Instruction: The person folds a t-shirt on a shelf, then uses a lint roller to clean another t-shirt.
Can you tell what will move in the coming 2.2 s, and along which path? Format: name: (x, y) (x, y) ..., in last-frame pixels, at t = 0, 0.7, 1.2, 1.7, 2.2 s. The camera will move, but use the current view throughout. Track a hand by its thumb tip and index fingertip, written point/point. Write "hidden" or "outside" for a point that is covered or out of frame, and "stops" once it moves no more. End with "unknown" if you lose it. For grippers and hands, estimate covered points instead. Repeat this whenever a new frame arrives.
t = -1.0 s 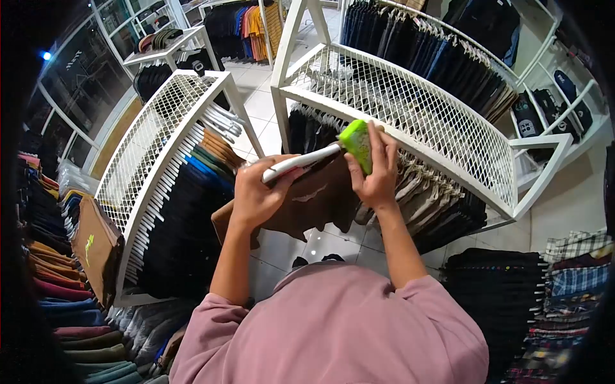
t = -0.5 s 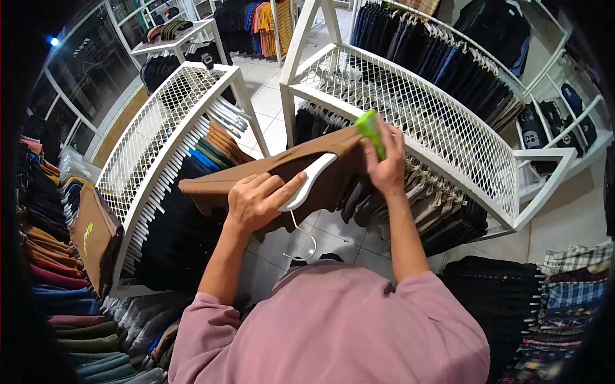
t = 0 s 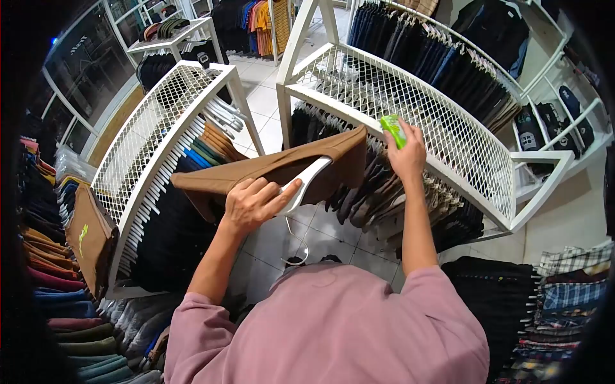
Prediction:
brown t-shirt on white hanger: (279, 175) (276, 173) (280, 182) (306, 203) (280, 191)
green lint brush: (393, 131) (354, 139) (382, 143) (355, 190) (311, 191)
left hand: (280, 195)/(302, 179) (283, 192)/(305, 175) (284, 191)/(304, 176) (306, 169)/(292, 136) (257, 147)/(255, 142)
right hand: (384, 131)/(394, 116) (353, 145)/(354, 119) (377, 151)/(387, 130) (351, 227)/(336, 195) (303, 207)/(309, 177)

